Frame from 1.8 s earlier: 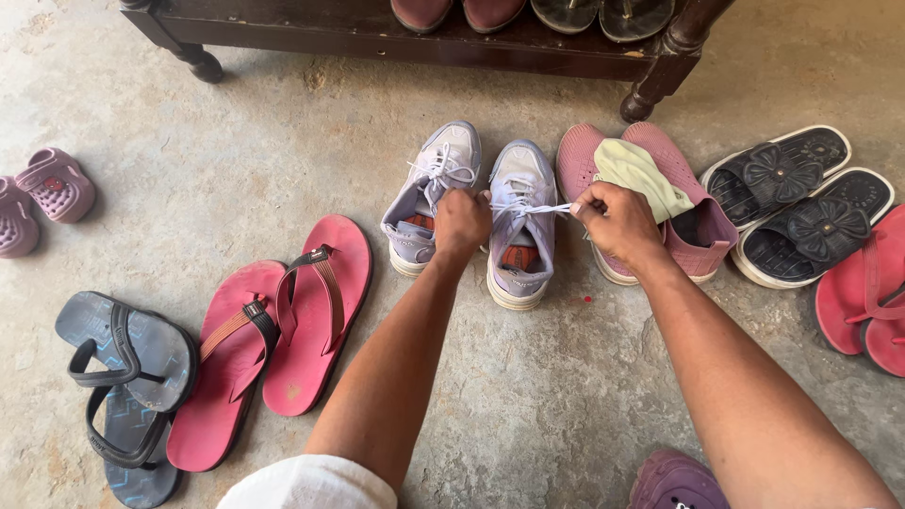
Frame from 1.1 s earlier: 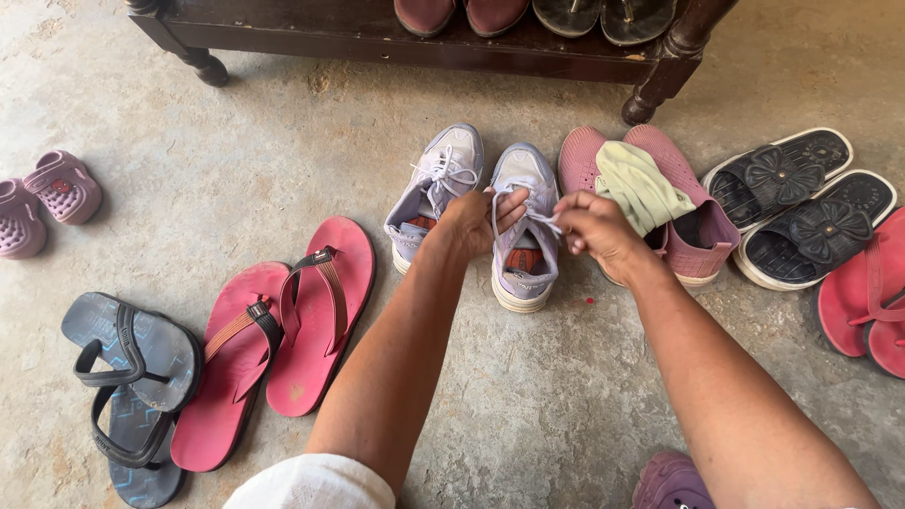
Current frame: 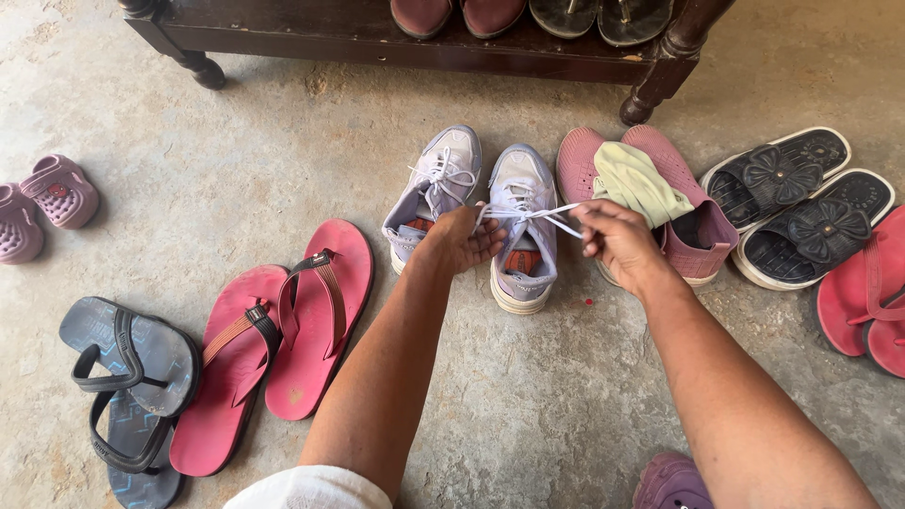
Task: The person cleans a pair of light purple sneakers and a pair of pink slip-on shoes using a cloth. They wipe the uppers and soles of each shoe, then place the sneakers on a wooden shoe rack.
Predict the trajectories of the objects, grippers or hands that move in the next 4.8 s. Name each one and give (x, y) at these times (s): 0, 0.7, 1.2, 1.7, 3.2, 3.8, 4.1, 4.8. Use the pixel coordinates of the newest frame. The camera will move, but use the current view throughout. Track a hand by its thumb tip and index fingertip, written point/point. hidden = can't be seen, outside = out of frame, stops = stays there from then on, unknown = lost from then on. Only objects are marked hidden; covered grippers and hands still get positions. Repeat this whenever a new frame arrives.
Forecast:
light purple sneaker: (431, 194) (431, 194) (431, 194) (431, 194) (454, 209) (433, 231) stops
light purple sneaker: (522, 228) (522, 228) (520, 230) (524, 224) (512, 149) stops
pale green cloth: (638, 182) (638, 182) (638, 182) (638, 182) (570, 182) (446, 182) (432, 177) (470, 215)
left hand: (481, 204)/(492, 218) (478, 192)/(483, 203) (477, 181)/(453, 184) (502, 241)/(505, 211) (444, 240)/(435, 213) (452, 241)/(414, 211) (441, 246)/(429, 232) (435, 248)/(424, 231)
right hand: (582, 213)/(575, 213) (565, 238)/(583, 258) (562, 236)/(575, 236) (545, 260)/(554, 238) (589, 172)/(601, 148) (465, 177)/(458, 155) (444, 206)/(435, 184) (476, 206)/(468, 199)

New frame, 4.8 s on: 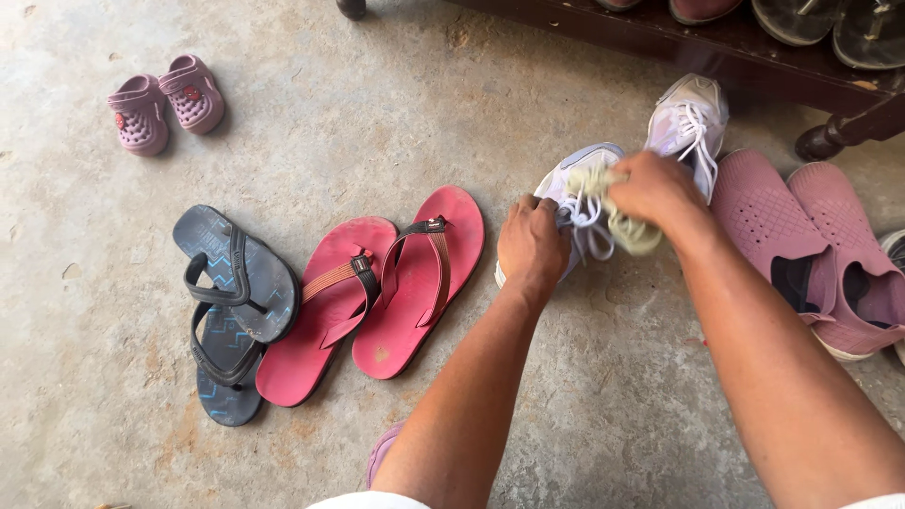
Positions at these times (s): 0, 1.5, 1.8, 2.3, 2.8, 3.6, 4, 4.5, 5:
light purple sneaker: (573, 209) (567, 217) (567, 212) (567, 204) (547, 179) (592, 229) (599, 235) (593, 208) (549, 229)
pale green cloth: (615, 205) (597, 167) (586, 190) (627, 191) (574, 172) (636, 167) (653, 159) (658, 117) (583, 159)
left hand: (563, 230)/(555, 210) (549, 212)/(551, 199) (544, 205)/(542, 192) (536, 193)/(540, 184) (503, 163)/(498, 164) (572, 194)/(535, 133) (587, 237)/(571, 183) (586, 182)/(574, 182) (536, 168)/(522, 172)
right hand: (616, 197)/(605, 186) (594, 216)/(606, 172) (582, 255)/(574, 213) (644, 204)/(634, 171) (607, 213)/(572, 170) (619, 244)/(644, 150) (643, 228)/(650, 145) (650, 161)/(654, 128) (595, 199)/(573, 181)

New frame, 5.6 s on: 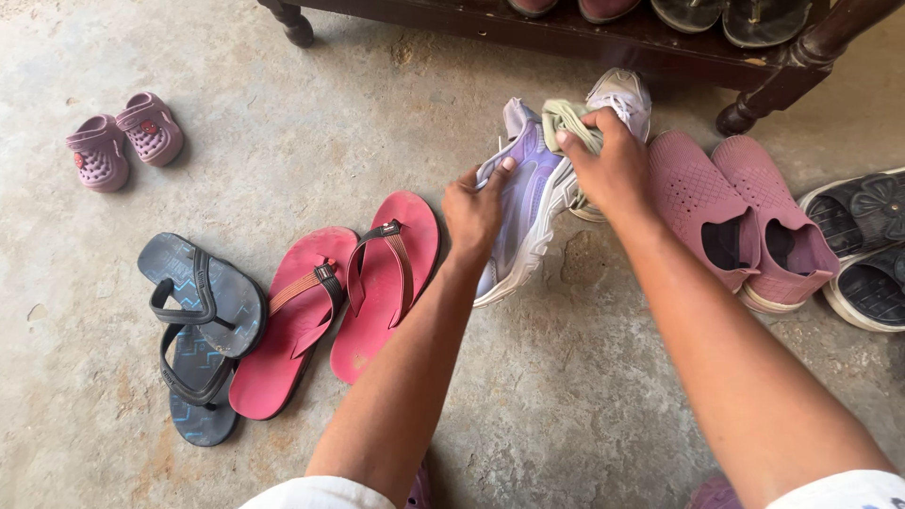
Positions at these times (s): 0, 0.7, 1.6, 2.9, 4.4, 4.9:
light purple sneaker: (523, 202) (510, 224) (506, 205) (534, 139) (428, 190) (473, 184)
pale green cloth: (568, 130) (524, 194) (508, 174) (591, 137) (475, 184) (554, 138)
left hand: (509, 163)/(501, 171) (486, 169)/(475, 182) (467, 155)/(469, 167) (469, 98)/(486, 95) (441, 155)/(393, 192) (460, 168)/(453, 164)
right hand: (568, 135)/(583, 122) (542, 213)/(545, 204) (533, 215)/(511, 193) (547, 157)/(594, 101) (467, 172)/(465, 162) (605, 105)/(597, 75)

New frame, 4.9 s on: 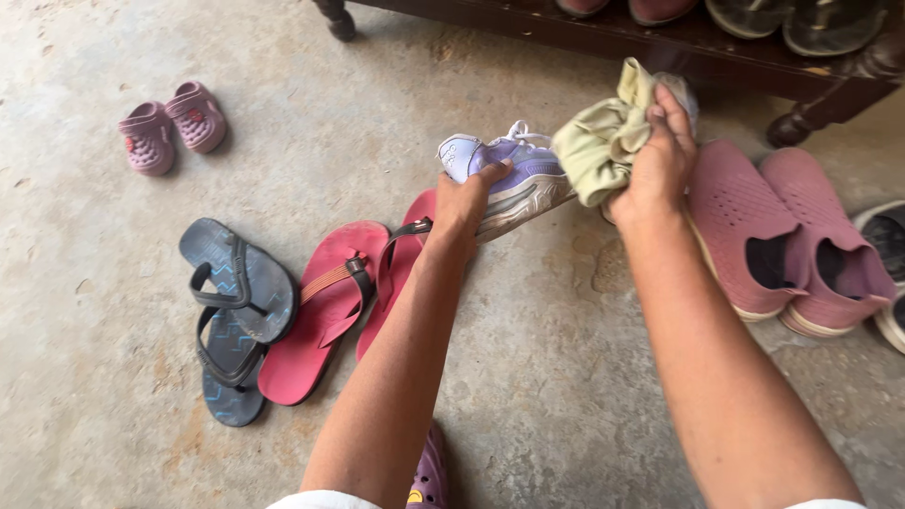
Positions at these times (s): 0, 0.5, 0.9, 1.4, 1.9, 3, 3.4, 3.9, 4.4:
light purple sneaker: (516, 181) (526, 168) (544, 161) (534, 167) (540, 165) (554, 171) (567, 165) (547, 179) (543, 184)
pale green cloth: (604, 139) (550, 147) (615, 120) (602, 141) (631, 118) (632, 99) (615, 104) (601, 127) (625, 174)
left hand: (505, 164)/(497, 160) (506, 153)/(497, 153) (509, 158)/(511, 164) (504, 157)/(503, 156) (511, 164)/(511, 161) (617, 201)/(564, 86) (586, 207)/(576, 107) (577, 145)/(559, 87) (536, 106)/(530, 76)
right hand: (661, 106)/(655, 75) (545, 159)/(549, 126) (611, 124)/(619, 101) (583, 142)/(600, 124) (617, 119)/(637, 99) (622, 98)/(635, 84) (604, 81)/(607, 79) (600, 88)/(591, 105) (650, 132)/(648, 135)

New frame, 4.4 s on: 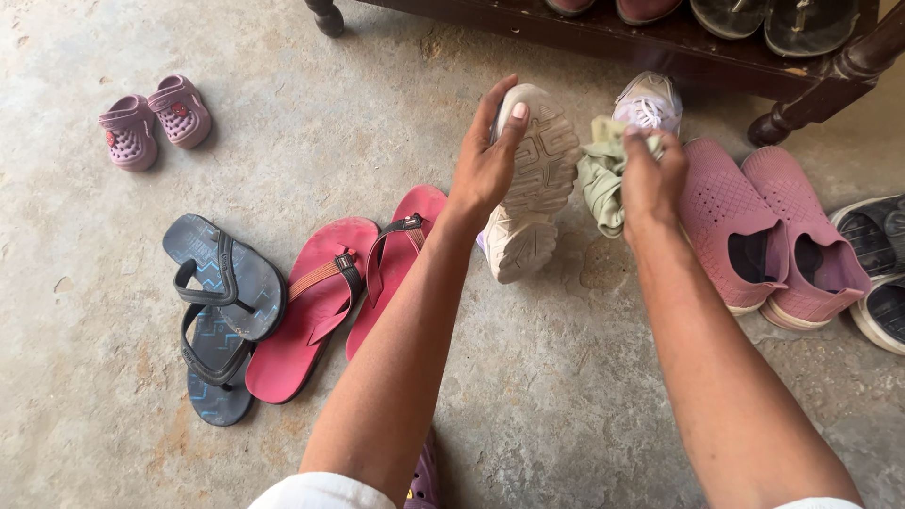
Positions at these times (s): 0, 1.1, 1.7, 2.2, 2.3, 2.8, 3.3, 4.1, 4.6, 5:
light purple sneaker: (529, 184) (525, 221) (529, 233) (543, 224) (549, 222) (552, 224) (529, 218) (538, 206) (546, 191) (541, 185)
pale green cloth: (608, 174) (562, 180) (531, 134) (574, 158) (585, 173) (577, 147) (549, 160) (560, 207) (591, 221) (587, 209)
left hand: (521, 107)/(515, 78) (517, 135)/(508, 112) (520, 145)/(517, 114) (540, 141)/(535, 115) (543, 138)/(539, 113) (546, 137)/(537, 112) (510, 144)/(498, 137) (520, 175)/(508, 179) (560, 202)/(524, 198) (536, 180)/(517, 188)
right hand: (632, 134)/(630, 136) (543, 207)/(565, 161) (529, 157)/(545, 118) (570, 212)/(566, 172) (584, 225)/(576, 191) (578, 161)/(589, 122) (535, 223)/(530, 182) (581, 252)/(552, 228) (600, 230)/(604, 198) (584, 215)/(593, 189)

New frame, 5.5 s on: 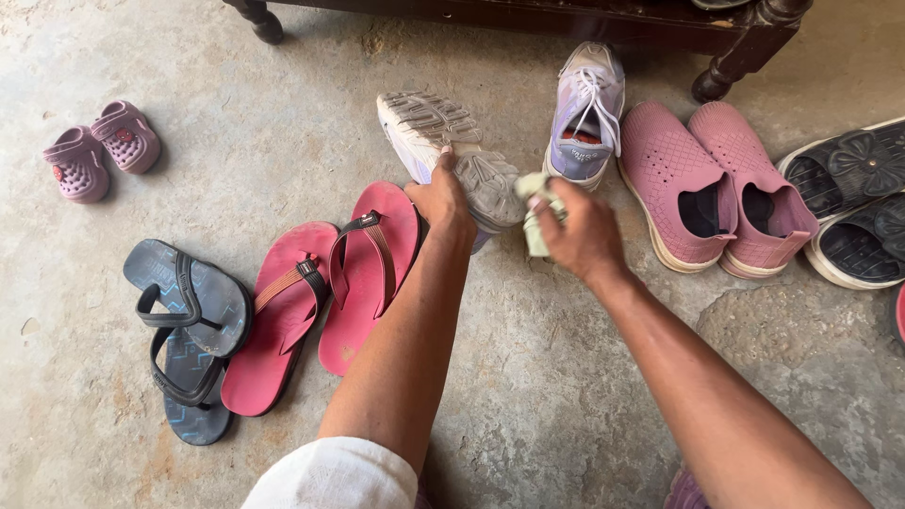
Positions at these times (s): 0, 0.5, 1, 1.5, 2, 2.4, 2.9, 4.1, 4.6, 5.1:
light purple sneaker: (450, 158) (470, 157) (451, 155) (459, 152) (450, 148) (488, 156) (518, 161) (510, 153) stops
light purple sneaker: (585, 115) (585, 115) (585, 115) (585, 115) (585, 115) (585, 115) (593, 111) (582, 157) stops
pale green cloth: (536, 206) (513, 156) (516, 169) (496, 173) (518, 209) (548, 185) (575, 173) (673, 104) (578, 108) (595, 144)
left hand: (449, 151)/(426, 175) (481, 150)/(447, 164) (465, 146)/(429, 161) (479, 150)/(452, 162) (459, 147)/(430, 146) (491, 162)/(464, 139) (535, 199)/(513, 193) (582, 183)/(537, 112) (566, 185)/(543, 133) (567, 182)/(546, 133)
right hand: (539, 202)/(544, 194) (520, 195)/(515, 172) (534, 193)/(526, 177) (512, 223)/(492, 209) (539, 243)/(522, 244) (553, 225)/(542, 210) (583, 197)/(595, 139) (672, 108)/(706, 62) (579, 129)/(576, 107) (592, 149)/(604, 164)

